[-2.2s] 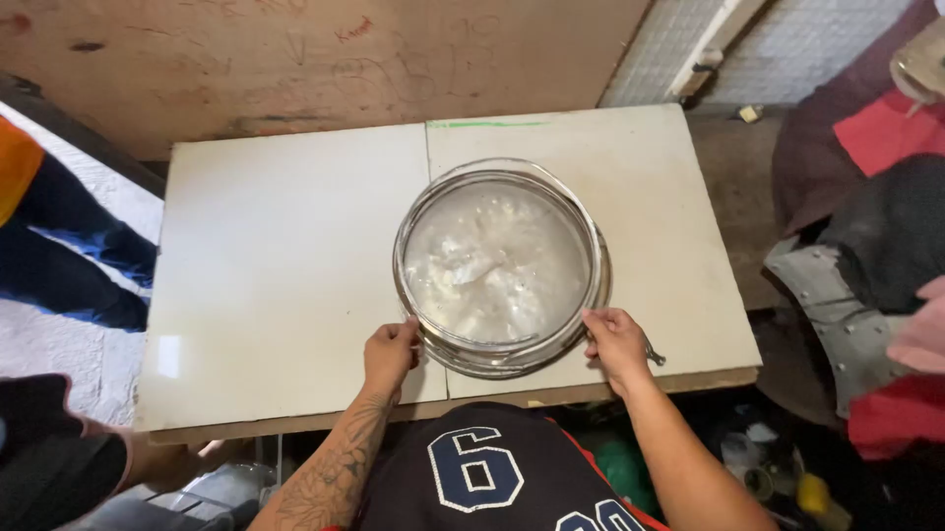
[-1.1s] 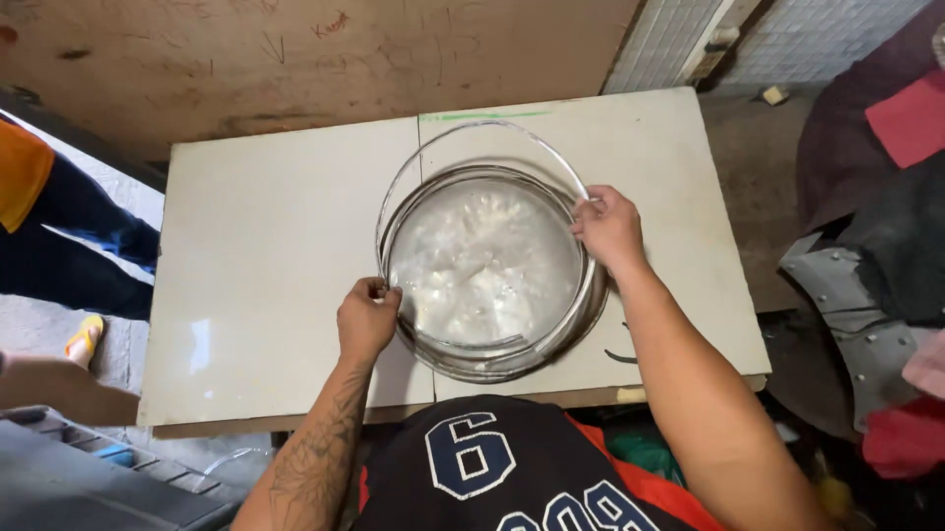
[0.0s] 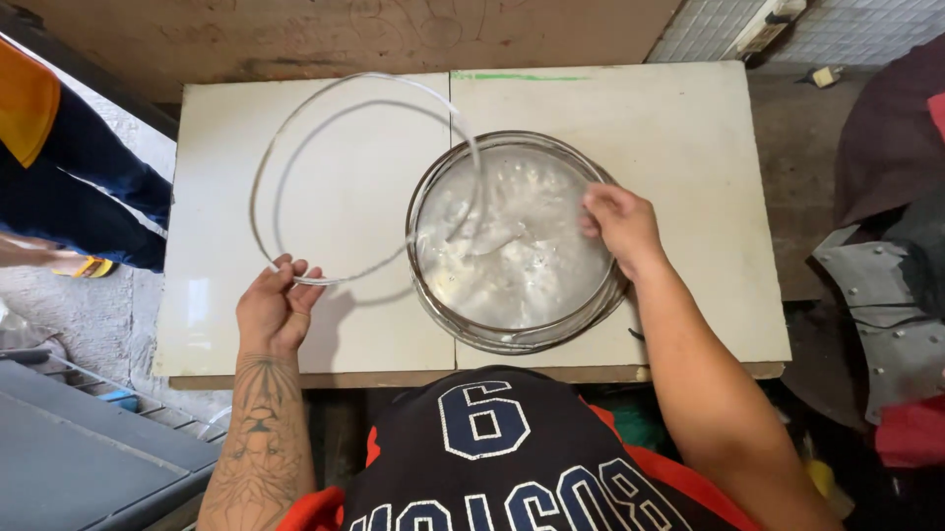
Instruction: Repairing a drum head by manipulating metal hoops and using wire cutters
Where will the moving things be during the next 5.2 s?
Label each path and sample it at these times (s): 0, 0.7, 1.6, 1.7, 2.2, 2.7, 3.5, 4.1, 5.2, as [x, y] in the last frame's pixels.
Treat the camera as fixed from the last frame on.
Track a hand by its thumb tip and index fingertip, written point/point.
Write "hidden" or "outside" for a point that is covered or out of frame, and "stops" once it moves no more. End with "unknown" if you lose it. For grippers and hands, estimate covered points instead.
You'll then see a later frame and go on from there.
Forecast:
open silver metal hoop: [366, 178] [305, 201] [300, 195] stops
dark thin wire hoop: hidden [515, 234] [521, 213] [519, 211] [518, 210] [326, 164] [288, 184] stops
cracked clear drum head: [518, 242] [518, 242] [518, 242] [518, 242] [518, 242] [518, 242] [518, 242] [516, 242] [505, 174]
stack of clear drum heads: [514, 245] [514, 245] [514, 245] [514, 245] [514, 245] [514, 245] [514, 245] [511, 245] [499, 178]
left hand: [287, 266]/[291, 260] [306, 287]/[312, 295] [415, 277]/[406, 271] [412, 272]/[401, 266] [410, 279]/[400, 270] [259, 265]/[241, 251] [338, 273]/[315, 262] [441, 283]/[423, 295] [421, 212]/[402, 199]
right hand: [587, 196]/[589, 188] [612, 254]/[630, 239] [633, 243]/[646, 233] [632, 236]/[644, 225] [631, 225]/[643, 214] [627, 243]/[645, 230] [593, 267]/[619, 255] [591, 237]/[635, 234] [633, 299]/[652, 270]

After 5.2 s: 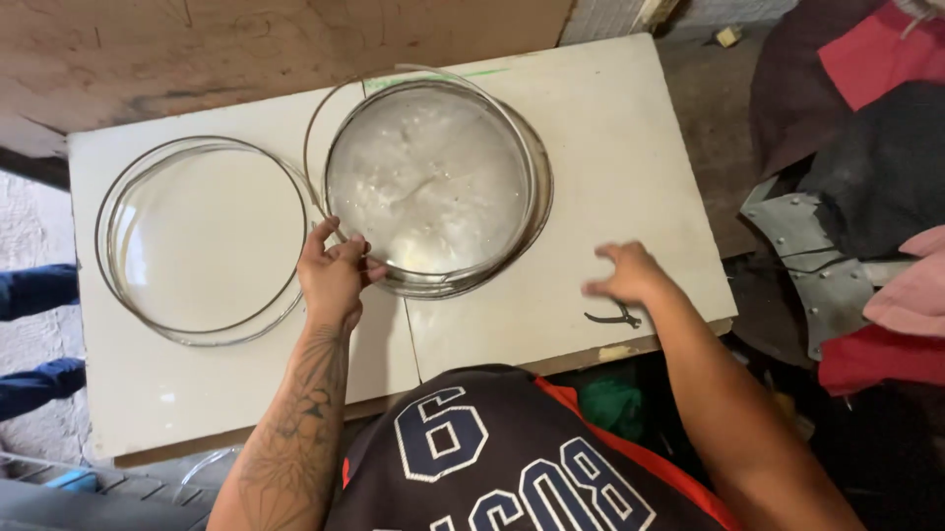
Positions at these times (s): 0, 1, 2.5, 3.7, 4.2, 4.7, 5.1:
rusty open hoop with pale sleeve: [421, 173] [420, 182] [367, 92] [390, 135] [315, 205] [113, 189] [181, 244]
black wire cutters: [616, 314] [401, 298] [193, 205] [149, 226] [88, 293] outside [97, 349]
left hand: [356, 238]/[335, 226] [411, 269]/[438, 279] [276, 198]/[251, 173] [232, 213]/[210, 183] [184, 284]/[176, 261] [42, 234]/[21, 206] [146, 312]/[130, 310]
right hand: [586, 285]/[600, 252] [413, 325]/[403, 320] [524, 160]/[532, 145] [595, 106]/[571, 107] [478, 168]/[479, 150] [502, 213]/[536, 183] [531, 207]/[549, 203]

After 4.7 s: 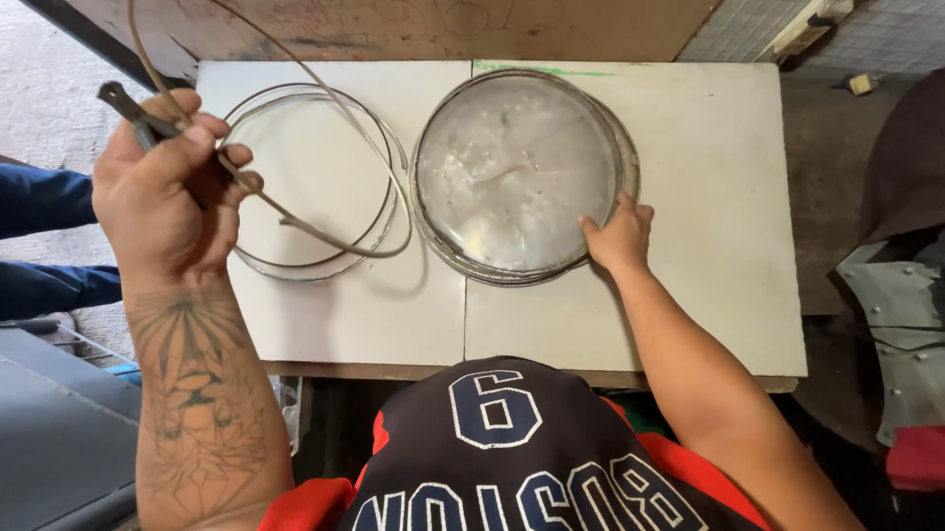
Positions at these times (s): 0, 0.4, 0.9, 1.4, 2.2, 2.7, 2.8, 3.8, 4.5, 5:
rusty open hoop with pale sleeve: [273, 106] [283, 177] [309, 185] stops
cracked clear drum head: [526, 177] [535, 175] [555, 169] [554, 104] [604, 102] [581, 146] [578, 142] [574, 97] [573, 80] [559, 94]
black wire cutters: [140, 118] [208, 251] [279, 282] [385, 200] [401, 215] [392, 215] [385, 200] [436, 252] [373, 223] [363, 210]
left hand: [208, 133]/[195, 105] [239, 232]/[226, 227] [312, 280]/[303, 277] [422, 208]/[411, 199] [429, 219]/[432, 213] [416, 222]/[422, 210] [408, 210]/[418, 199] [452, 282]/[461, 246] [400, 227]/[396, 213] [391, 210]/[384, 199]
right hand: [581, 215]/[622, 193] [611, 216]/[629, 217] [659, 187]/[661, 189] [701, 141]/[694, 142] [768, 126]/[750, 123] [755, 120]/[731, 115] [789, 103]/[730, 101] [716, 141]/[701, 127] [723, 148]/[701, 154] [713, 155]/[691, 160]

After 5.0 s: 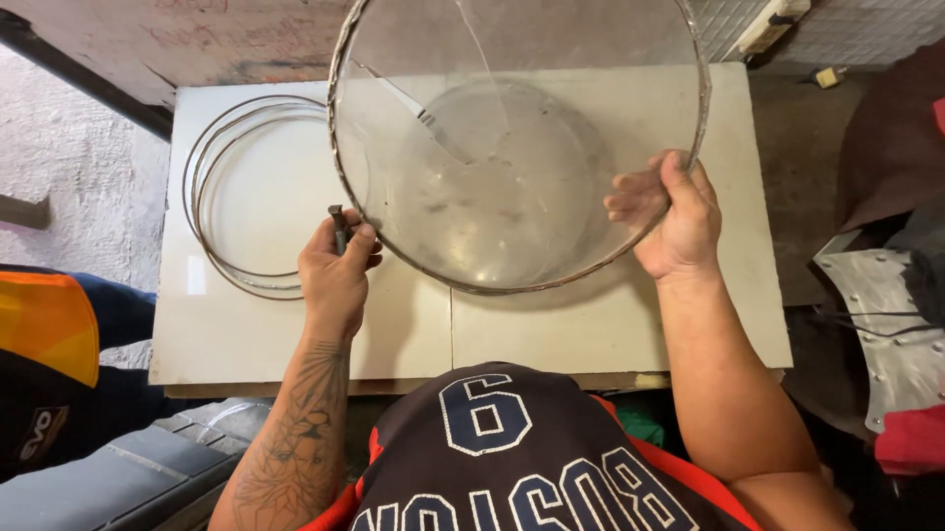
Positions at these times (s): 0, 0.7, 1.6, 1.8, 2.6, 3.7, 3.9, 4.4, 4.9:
cracked clear drum head: [518, 108] [454, 129] [523, 147] [534, 128] [469, 167] [488, 173] [496, 155] [517, 162] [486, 190]
black wire cutters: [340, 229] [331, 225] [348, 226] [363, 224] [278, 171] [297, 170] [312, 180] [353, 211] [314, 204]
left hand: [367, 228]/[360, 217] [357, 227]/[351, 219] [376, 229]/[371, 223] [394, 226]/[386, 217] [298, 174]/[310, 174] [301, 180]/[329, 194] [322, 189]/[351, 188] [384, 215]/[372, 206] [342, 220]/[336, 188]
right hand: [679, 157]/[658, 163] [619, 214]/[618, 195] [646, 198]/[655, 180] [651, 186]/[659, 163] [630, 193]/[614, 183] [634, 179]/[618, 182] [599, 195]/[586, 181] [542, 232]/[542, 199] [663, 156]/[621, 166]

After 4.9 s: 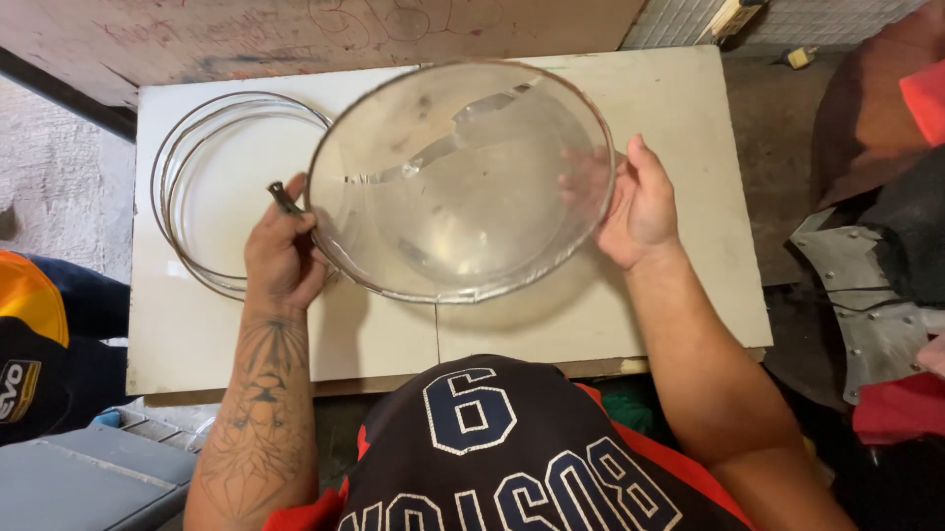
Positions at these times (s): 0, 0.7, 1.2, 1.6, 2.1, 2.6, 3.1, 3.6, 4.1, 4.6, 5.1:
cracked clear drum head: [461, 181] [508, 88] [525, 71] [523, 69] [504, 58] [502, 68] [524, 61] [530, 53] [529, 59] [534, 60] [539, 55]
black wire cutters: [285, 202] [392, 281] [435, 272] [446, 260] [448, 249] [445, 253] [441, 251] [441, 246] [447, 248] [441, 245] [430, 242]
left hand: [314, 218]/[307, 184] [403, 295]/[396, 297] [431, 306]/[459, 289] [441, 295]/[466, 284] [441, 279]/[458, 277] [449, 278]/[456, 287] [445, 272]/[453, 283] [447, 272]/[458, 278] [458, 271]/[459, 281] [445, 269]/[452, 278] [430, 268]/[437, 276]
right hand: [637, 141]/[596, 153] [651, 102]/[636, 117] [661, 98]/[646, 112] [657, 103]/[643, 117] [642, 108]/[633, 119] [643, 118]/[632, 119] [663, 112]/[649, 116] [671, 113]/[656, 116] [666, 115]/[651, 118] [667, 121]/[652, 122] [676, 117]/[661, 119]

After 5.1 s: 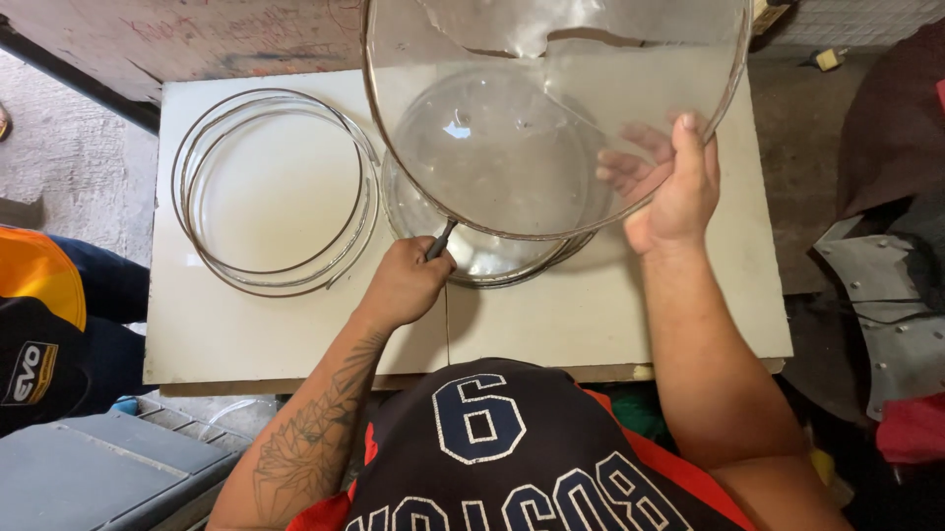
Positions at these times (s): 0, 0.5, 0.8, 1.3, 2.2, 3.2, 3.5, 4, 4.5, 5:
right hand: [696, 117]/[681, 119] [693, 106]/[676, 117] [687, 109]/[671, 119] [681, 111]/[669, 117] [686, 107]/[670, 118] [686, 109]/[670, 117] [681, 113]/[666, 123] [674, 117]/[661, 124] [686, 114]/[671, 122] [686, 116]/[671, 124]

